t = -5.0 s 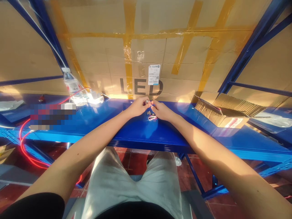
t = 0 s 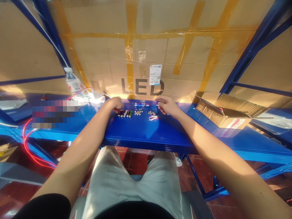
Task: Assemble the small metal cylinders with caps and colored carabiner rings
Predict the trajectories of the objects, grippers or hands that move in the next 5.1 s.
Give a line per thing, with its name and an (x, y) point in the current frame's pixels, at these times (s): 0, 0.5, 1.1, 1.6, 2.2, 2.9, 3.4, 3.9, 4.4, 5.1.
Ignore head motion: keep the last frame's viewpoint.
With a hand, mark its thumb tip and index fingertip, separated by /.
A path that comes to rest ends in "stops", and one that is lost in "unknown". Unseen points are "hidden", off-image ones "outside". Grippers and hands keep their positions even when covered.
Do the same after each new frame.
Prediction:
purple metal cylinder: (157, 102) (156, 103) (157, 103) (154, 104) (152, 107) (154, 112) (154, 116) (155, 117) (154, 119) (153, 122)
right hand: (156, 103)/(156, 102) (153, 105)/(158, 103) (153, 106)/(158, 105) (151, 106)/(153, 108) (152, 110)/(155, 109) (156, 110)/(157, 110) (157, 119)/(157, 116) (158, 118)/(157, 116) (159, 114)/(160, 114) (160, 113)/(160, 114)

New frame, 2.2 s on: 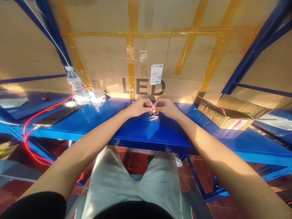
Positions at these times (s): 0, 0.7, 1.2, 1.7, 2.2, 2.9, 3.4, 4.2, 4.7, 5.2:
purple metal cylinder: (153, 107) (155, 112) (155, 116) (156, 117) (155, 119) (153, 121) stops
blue metal cylinder: hidden hidden hidden hidden hidden hidden (141, 103) (153, 100) (151, 103) (148, 103)
left hand: (152, 109)/(152, 109) (151, 119)/(151, 119) (152, 119)/(152, 120) (153, 118)/(151, 120) (152, 118)/(153, 119) (146, 108)/(149, 109) (137, 105)/(140, 105) (149, 102)/(151, 101) (151, 104)/(150, 104) (143, 104)/(143, 108)
right hand: (153, 110)/(156, 108) (157, 110)/(157, 110) (157, 118)/(157, 115) (159, 118)/(158, 116) (159, 114)/(161, 114) (161, 112)/(161, 114) (161, 108)/(162, 110) (155, 103)/(155, 102) (150, 105)/(156, 108) (150, 103)/(151, 107)

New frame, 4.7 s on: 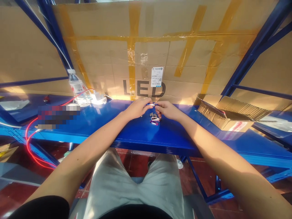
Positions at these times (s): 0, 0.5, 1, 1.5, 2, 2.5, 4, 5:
left hand: (152, 106)/(151, 106) (144, 105)/(144, 110) (145, 105)/(148, 107) (134, 110)/(139, 112) (136, 111)/(140, 114) (136, 110)/(140, 113) (121, 110)/(122, 108) unknown

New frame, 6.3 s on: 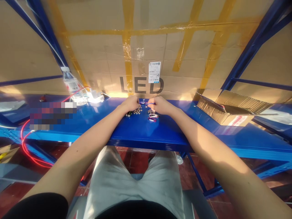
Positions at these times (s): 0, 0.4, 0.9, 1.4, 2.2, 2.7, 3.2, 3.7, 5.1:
left hand: (138, 106)/(138, 108) (141, 108)/(137, 109) (138, 109)/(139, 109) (137, 109)/(137, 108) (138, 111)/(137, 109) (137, 109)/(138, 109) (151, 106)/(148, 101) (146, 102)/(148, 102) (146, 101)/(148, 102)
right hand: (149, 106)/(152, 109) (149, 106)/(151, 108) (149, 106)/(151, 108) (149, 106)/(151, 108) (150, 106)/(150, 109) (150, 106)/(151, 109) (147, 100)/(152, 99) (148, 104)/(150, 104) (148, 105)/(153, 106)

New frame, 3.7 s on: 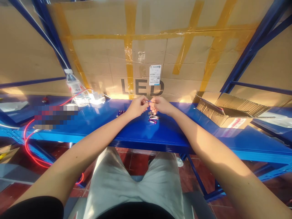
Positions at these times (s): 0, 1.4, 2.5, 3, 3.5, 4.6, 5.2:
blue metal cylinder: (149, 102) (149, 102) (149, 101) (156, 101) (158, 102) (159, 102) (161, 102)
left hand: (147, 104)/(148, 104) (147, 103)/(149, 104) (147, 104)/(149, 104) (146, 106)/(145, 103) (146, 104)/(147, 103) (144, 102)/(146, 103) (152, 108)/(153, 110)
right hand: (148, 105)/(151, 106) (149, 107)/(154, 108) (150, 103)/(151, 108) (156, 101)/(157, 104) (157, 103)/(157, 105) (156, 104)/(158, 106) (160, 105)/(161, 107)

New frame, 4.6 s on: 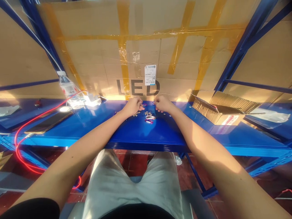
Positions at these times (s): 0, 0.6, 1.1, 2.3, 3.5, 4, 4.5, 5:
blue metal cylinder: (155, 102) (156, 102) (148, 120) stops
violet metal cylinder: hidden hidden (135, 105) (139, 104) (146, 103) (147, 104) (143, 105) (147, 101)
left hand: (140, 103)/(142, 104) (148, 108)/(150, 111) (120, 98)/(121, 101) (137, 105)/(137, 107) (145, 103)/(146, 104) (143, 104)/(142, 109) (145, 104)/(141, 107) (137, 100)/(139, 102)
right hand: (152, 104)/(154, 106) (156, 105)/(157, 107) (148, 117)/(148, 116) (154, 104)/(158, 106) (148, 107)/(151, 107) (149, 106)/(150, 106) (147, 104)/(147, 106) (148, 103)/(151, 104)

